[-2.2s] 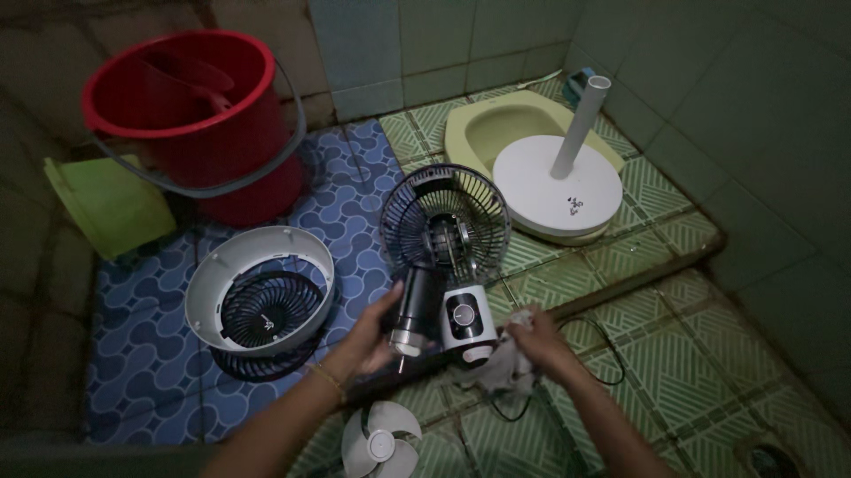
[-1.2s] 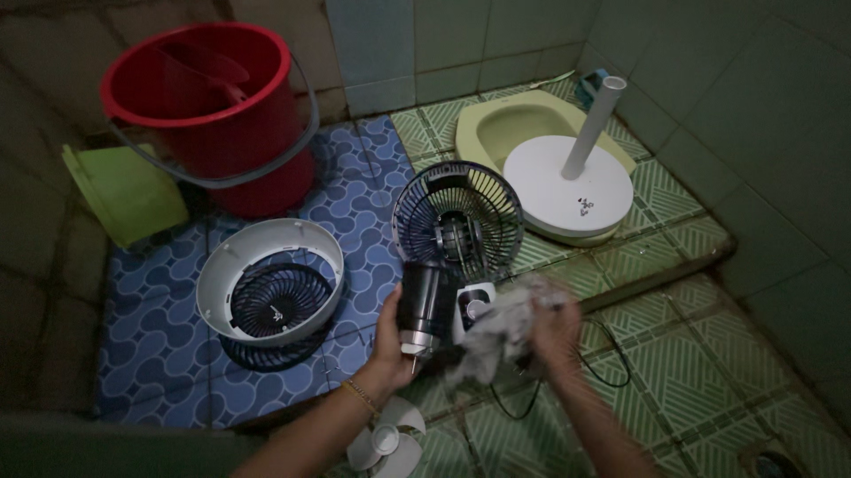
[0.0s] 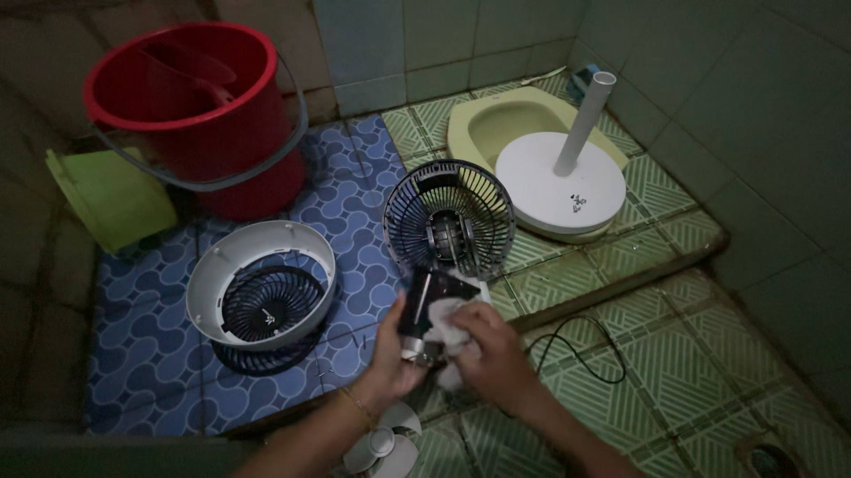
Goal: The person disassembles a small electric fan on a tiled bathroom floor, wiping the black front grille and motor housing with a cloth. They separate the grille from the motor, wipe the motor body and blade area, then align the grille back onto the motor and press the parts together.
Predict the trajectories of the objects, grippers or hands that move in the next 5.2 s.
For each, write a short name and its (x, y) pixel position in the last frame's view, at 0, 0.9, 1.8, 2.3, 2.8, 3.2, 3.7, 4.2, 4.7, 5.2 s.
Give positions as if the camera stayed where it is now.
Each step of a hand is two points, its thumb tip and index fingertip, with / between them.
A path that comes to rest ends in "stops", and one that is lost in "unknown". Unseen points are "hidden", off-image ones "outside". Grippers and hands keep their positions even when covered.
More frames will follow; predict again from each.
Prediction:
black fan motor with metal end: (425, 312) (427, 320) (434, 310) (446, 313) (447, 314) (441, 310) (445, 314) (447, 315) (467, 324) (472, 320)
grey-white cloth: (452, 332) (505, 312) (508, 315) (509, 316) (511, 318) (528, 325) (542, 355) (516, 371) (516, 367) (517, 358)
left hand: (401, 293)/(443, 300) (395, 301)/(438, 306) (409, 303)/(438, 302) (427, 306)/(449, 311) (426, 304)/(453, 308) (407, 303)/(446, 305) (408, 303)/(456, 311) (414, 303)/(459, 313) (444, 312)/(455, 314) (444, 306)/(466, 318)
right hand: (461, 345)/(453, 321) (524, 308)/(519, 289) (528, 304)/(526, 286) (526, 307)/(522, 291) (528, 308)/(524, 291) (547, 311)/(545, 289) (547, 331)/(534, 316) (506, 382)/(491, 330) (506, 344)/(501, 339) (512, 327)/(506, 315)

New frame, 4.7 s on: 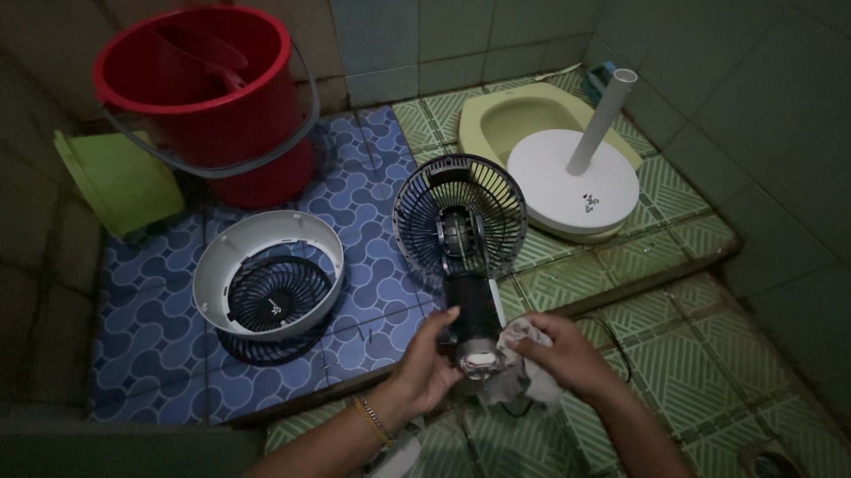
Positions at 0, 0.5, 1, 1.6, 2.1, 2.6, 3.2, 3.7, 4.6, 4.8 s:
black fan motor with metal end: (473, 321) (478, 317) (479, 325) (481, 327) (487, 329) (501, 334) (514, 330) (513, 329) (492, 329) (490, 332)
grey-white cloth: (521, 366) (522, 358) (523, 352) (525, 352) (537, 359) (522, 393) (510, 408) (511, 407) (558, 337) (535, 331)
left hand: (450, 309)/(461, 310) (450, 303)/(472, 316) (449, 303)/(475, 328) (452, 302)/(484, 335) (467, 314)/(458, 314) (494, 348)/(443, 292) (515, 338)/(487, 313) (510, 321)/(512, 329) (466, 317)/(486, 324) (470, 321)/(491, 325)
right hand: (512, 343)/(507, 338) (518, 326)/(512, 314) (518, 323)/(515, 312) (519, 324)/(516, 314) (533, 335)/(525, 320) (524, 348)/(515, 334) (530, 349)/(515, 350) (520, 358)/(503, 360) (555, 322)/(556, 304) (542, 337)/(532, 306)

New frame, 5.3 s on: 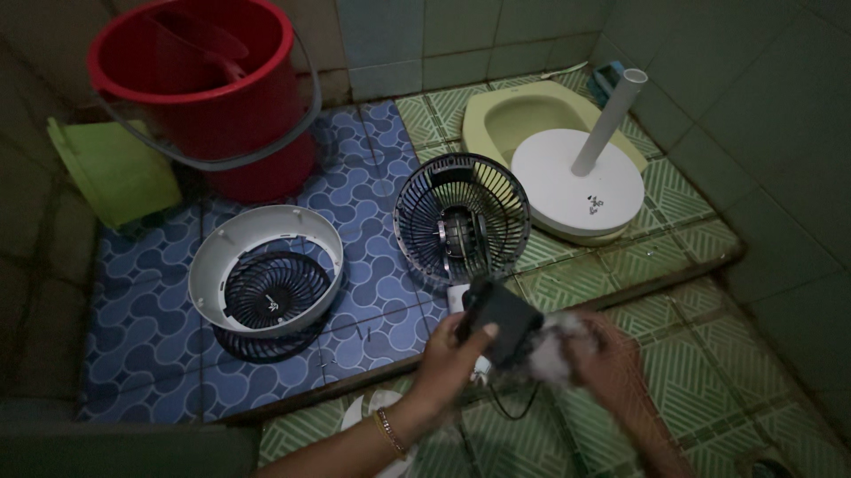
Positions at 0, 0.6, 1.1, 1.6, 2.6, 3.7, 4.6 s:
black fan motor with metal end: (499, 327) (484, 343) (480, 337) (479, 343) (447, 326) (454, 331) (444, 306)
grey-white cloth: (556, 349) (499, 313) (490, 306) (551, 447) (416, 461) (421, 466) (444, 429)
left hand: (489, 325)/(480, 313) (509, 362)/(480, 320) (501, 353)/(460, 312) (469, 333)/(467, 328) (420, 315)/(453, 322) (449, 328)/(439, 320) (437, 269)/(442, 299)
right hand: (570, 337)/(573, 320) (509, 330)/(503, 315) (502, 337)/(496, 306) (545, 432)/(531, 418) (427, 460)/(418, 443) outside/(436, 472) (468, 387)/(460, 375)

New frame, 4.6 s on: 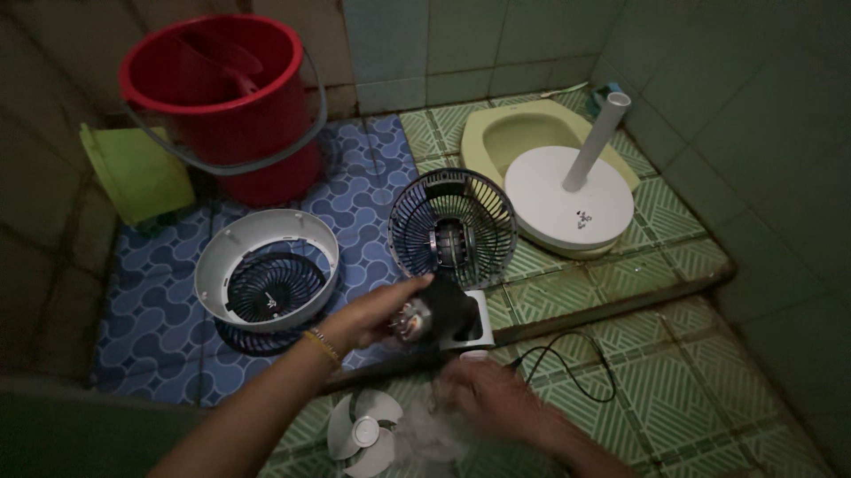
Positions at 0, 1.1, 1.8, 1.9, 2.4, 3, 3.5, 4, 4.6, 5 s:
black fan motor with metal end: (435, 312) (530, 259) (545, 273) (542, 274) (530, 281) (520, 277) (502, 272) (495, 304) (414, 356) (422, 349)
fan body with black grille and white control box: (455, 255) (455, 255) (455, 264) (455, 267) (454, 273) stops
left hand: (429, 276)/(433, 306) (409, 222)/(378, 220) (424, 275)/(430, 275) (420, 282)/(427, 281) (423, 288)/(426, 289) (407, 247)/(385, 224) (395, 240)/(388, 222) (371, 315)/(361, 316) (365, 336)/(354, 329) (379, 284)/(374, 288)
right hand: (454, 392)/(447, 380) (534, 274)/(549, 254) (558, 283)/(551, 273) (553, 283)/(549, 273) (539, 291)/(540, 280) (516, 293)/(537, 269) (493, 291)/(530, 255) (489, 337)/(523, 284) (429, 387)/(405, 350) (434, 383)/(421, 341)

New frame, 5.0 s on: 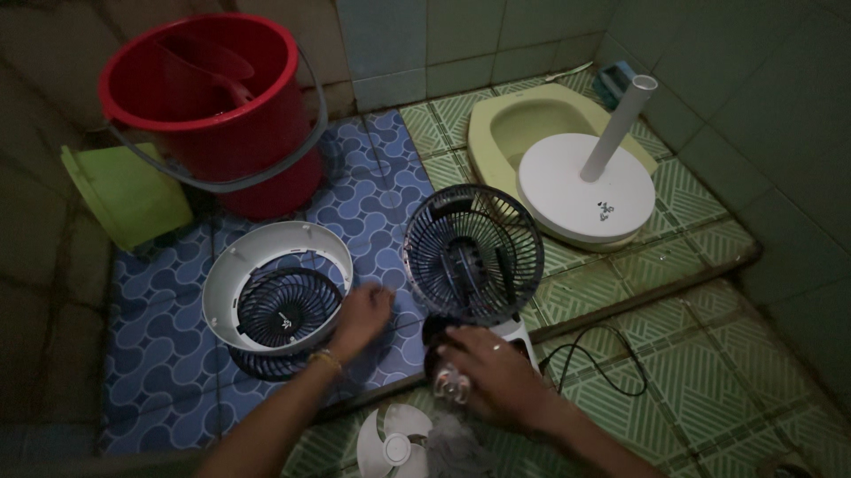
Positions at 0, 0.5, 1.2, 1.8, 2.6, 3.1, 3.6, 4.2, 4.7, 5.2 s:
black fan motor with metal end: (445, 356) (521, 278) (498, 273) (498, 291) (499, 308) (493, 309) (493, 311) (489, 311) (485, 310) (480, 312)
fan body with black grille and white control box: (479, 278) (479, 278) (484, 310) (492, 329) (491, 334) (490, 334) (491, 335) (487, 334) (489, 333) (481, 338)
left hand: (392, 288)/(386, 292) (427, 242)/(391, 226) (426, 289)/(419, 251) (426, 306)/(423, 270) (429, 311)/(424, 276) (429, 314)/(422, 279) (432, 313)/(427, 279) (441, 320)/(423, 272) (476, 364)/(461, 306) (457, 364)/(454, 321)
right hand: (461, 390)/(444, 348) (512, 304)/(549, 254) (488, 293)/(524, 244) (485, 316)/(518, 268) (490, 340)/(509, 283) (492, 344)/(504, 284) (496, 343)/(495, 288) (487, 340)/(496, 286) (483, 341)/(495, 287) (476, 339)/(487, 285)

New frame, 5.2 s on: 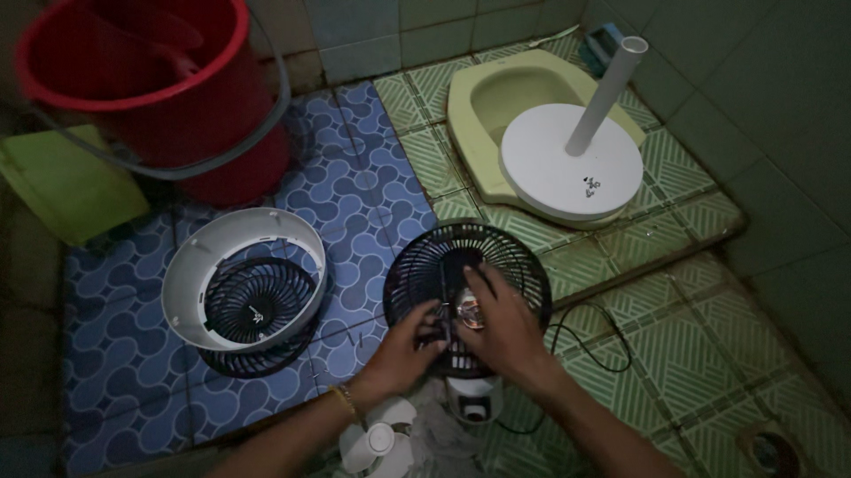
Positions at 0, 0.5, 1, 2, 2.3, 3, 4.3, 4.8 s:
black fan motor with metal end: (464, 295) (457, 296) (444, 278) (417, 268) (414, 267) (474, 271) (490, 287) (490, 294)
fan body with black grille and white control box: (464, 323) (455, 324) (443, 321) (438, 317) (436, 316) (460, 315) (480, 320) (483, 323)
left hand: (442, 347)/(439, 304) (427, 347)/(427, 310) (406, 326)/(410, 303) (396, 323)/(399, 305) (397, 322)/(396, 304) (425, 326)/(419, 308) (465, 336)/(453, 326) (470, 344)/(457, 333)
right hand: (460, 323)/(470, 267) (452, 321)/(469, 264) (431, 298)/(452, 249) (403, 285)/(428, 246) (400, 284)/(426, 243) (463, 291)/(487, 246) (482, 310)/(499, 264) (487, 320)/(499, 267)

